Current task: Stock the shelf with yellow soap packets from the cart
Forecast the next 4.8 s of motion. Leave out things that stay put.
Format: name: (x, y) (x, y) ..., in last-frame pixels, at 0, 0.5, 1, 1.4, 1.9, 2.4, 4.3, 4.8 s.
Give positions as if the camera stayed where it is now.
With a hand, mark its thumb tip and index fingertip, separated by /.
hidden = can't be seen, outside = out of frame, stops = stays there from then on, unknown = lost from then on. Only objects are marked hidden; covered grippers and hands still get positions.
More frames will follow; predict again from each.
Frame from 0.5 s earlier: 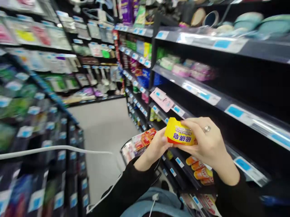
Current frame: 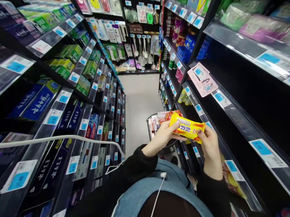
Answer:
yellow soap packet: (187, 127) (181, 127) (180, 131) (179, 133) (173, 147) hidden hidden hidden
left hand: (182, 122)/(186, 124) (175, 118)/(179, 121) (175, 133)/(178, 124) (176, 137)/(179, 126) (147, 160)/(141, 156) (142, 169)/(139, 161) unknown
right hand: (197, 130)/(193, 128) (190, 125)/(187, 125) (193, 129)/(189, 118) (185, 133)/(184, 127) (175, 147)/(173, 147) (172, 145)/(169, 144) unknown

